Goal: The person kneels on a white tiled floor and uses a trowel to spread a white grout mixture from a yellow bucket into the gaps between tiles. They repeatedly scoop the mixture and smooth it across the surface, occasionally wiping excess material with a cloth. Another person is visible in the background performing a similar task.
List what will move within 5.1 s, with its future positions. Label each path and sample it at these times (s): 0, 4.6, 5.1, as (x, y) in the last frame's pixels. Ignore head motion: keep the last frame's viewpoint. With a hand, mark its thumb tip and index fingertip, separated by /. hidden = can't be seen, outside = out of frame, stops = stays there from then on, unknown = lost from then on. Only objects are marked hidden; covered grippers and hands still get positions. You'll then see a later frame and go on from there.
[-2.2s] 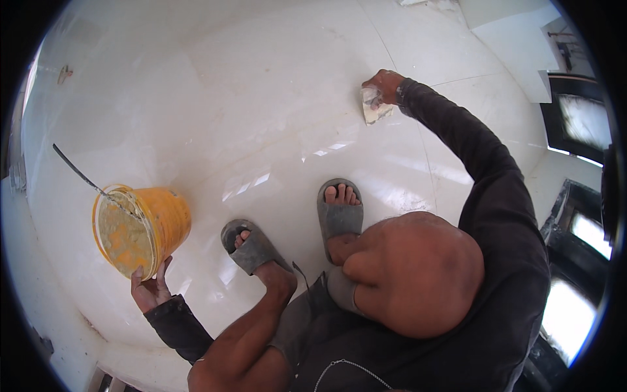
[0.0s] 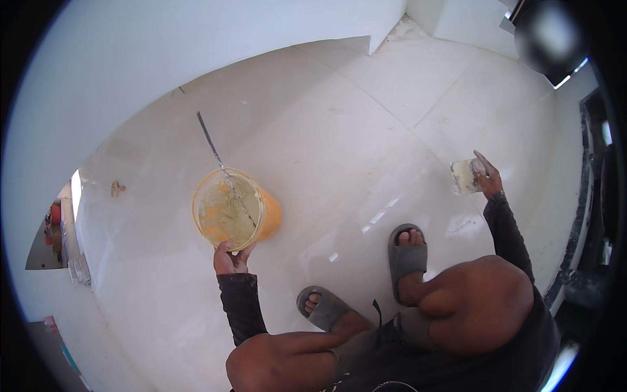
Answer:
yellow grout bucket: (235, 210) (243, 175) (243, 175)
metal mixing rod: (221, 167) hidden (177, 147)
left hand: (229, 243)/(228, 232) (301, 58)/(299, 60) (297, 69)/(289, 66)

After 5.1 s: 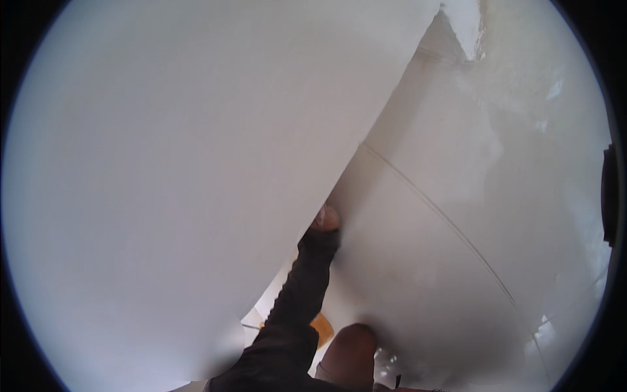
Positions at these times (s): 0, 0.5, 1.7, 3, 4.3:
grout-covered flat trowel: hidden hidden hidden (497, 275) (343, 367)
metal mixing rod: (251, 326) (251, 326) (251, 326) (251, 326) (299, 317)
left hand: (315, 196)/(308, 153) (296, 181)/(289, 162) (338, 234)/(327, 216) (371, 247)/(363, 230) (330, 338)/(323, 322)

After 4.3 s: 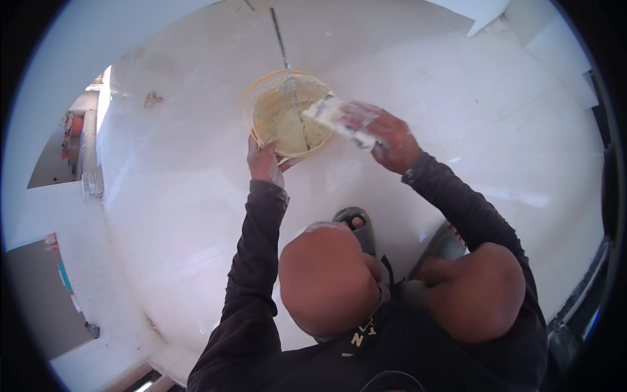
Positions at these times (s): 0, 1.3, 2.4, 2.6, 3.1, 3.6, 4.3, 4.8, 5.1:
yellow grout bucket: (291, 114) (300, 123) (339, 99) (324, 110) (269, 141) stops
grout-covered flat trowel: (343, 121) (451, 150) (369, 123) (399, 114) (454, 79) (460, 76) (464, 113) (471, 127) (483, 124)
metal mixing rod: (288, 71) (299, 58) (386, 70) (351, 69) (248, 96) stops
left hand: (275, 142)/(268, 126) (286, 146)/(277, 130) (322, 116)/(309, 100) (297, 125)/(288, 111) (251, 157)/(244, 153) stops
right hand: (365, 136)/(346, 115) (452, 162)/(453, 148) (378, 129)/(374, 123) (415, 121)/(406, 112) (454, 87)/(457, 78) (463, 80)/(465, 74) (467, 121)/(469, 114) (473, 139)/(475, 134) (482, 131)/(487, 122)

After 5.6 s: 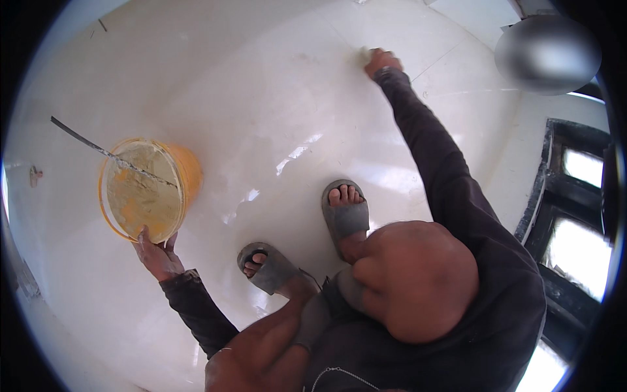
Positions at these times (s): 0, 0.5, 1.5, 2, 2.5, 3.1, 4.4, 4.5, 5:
grout-covered flat trowel: (366, 56) (319, 54) hidden hidden hidden hidden (356, 27) (337, 41) (351, 64)
left hand: (143, 227)/(135, 222) (139, 233)/(131, 227) (140, 238)/(134, 231) (142, 242)/(136, 237) (141, 239)/(137, 232) (145, 239)/(139, 233) (146, 231)/(138, 223) stops
right hand: (368, 63)/(375, 57) (323, 58)/(331, 46) (268, 8)/(269, 7) outside outside (287, 1)/outside (351, 33)/(357, 25) (346, 44)/(350, 35) (358, 64)/(362, 52)

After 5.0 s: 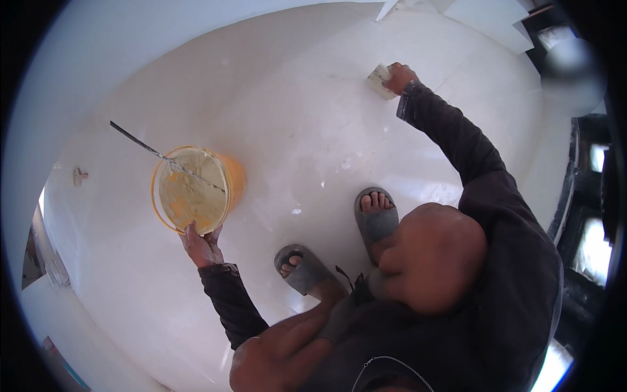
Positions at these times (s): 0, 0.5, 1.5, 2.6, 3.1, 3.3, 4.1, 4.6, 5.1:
yellow grout bucket: (200, 189) (200, 186) (161, 189) stops
grout-covered flat trowel: (382, 80) (406, 86) (405, 171) (341, 65) (293, 10) outside outside outside outside
metal mixing rod: (166, 158) (165, 153) (109, 176) stops
left hand: (192, 221)/(183, 214) (186, 219)/(183, 211) (209, 174)/(218, 163) (266, 66)/(263, 54) (289, 15)/(294, 3) outside outside outside outside
right hand: (388, 80)/(391, 68) (406, 96)/(407, 89) (410, 176)/(411, 172) (348, 83)/(349, 68) (328, 50)/(339, 33) (334, 53)/(345, 40) (329, 52)/(340, 42) stops

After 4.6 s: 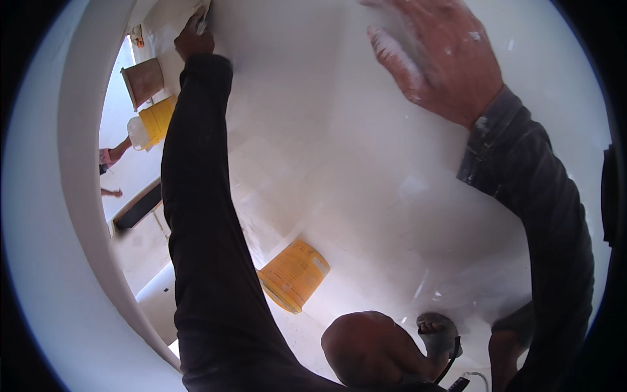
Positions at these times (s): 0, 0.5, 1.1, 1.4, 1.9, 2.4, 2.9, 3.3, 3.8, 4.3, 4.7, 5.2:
grout-covered flat trowel: (204, 20) outside (194, 14) (198, 13) (235, 11) outside outside (183, 10) (172, 18) (184, 9) (177, 33) (178, 30)
left hand: (204, 25)/(201, 7) (171, 2)/outside (198, 25)/(201, 5) (209, 28)/(206, 8) (232, 29)/(230, 7) (230, 10)/outside outside (190, 17)/outside (176, 29)/(181, 6) (186, 20)/outside (179, 38)/(188, 18) (175, 34)/(187, 16)
right hand: (385, 39)/outside (379, 40)/outside (378, 39)/outside (383, 38)/outside (389, 30)/outside (389, 34)/(384, 2) (387, 33)/outside (388, 33)/(388, 3) (391, 35)/outside stops

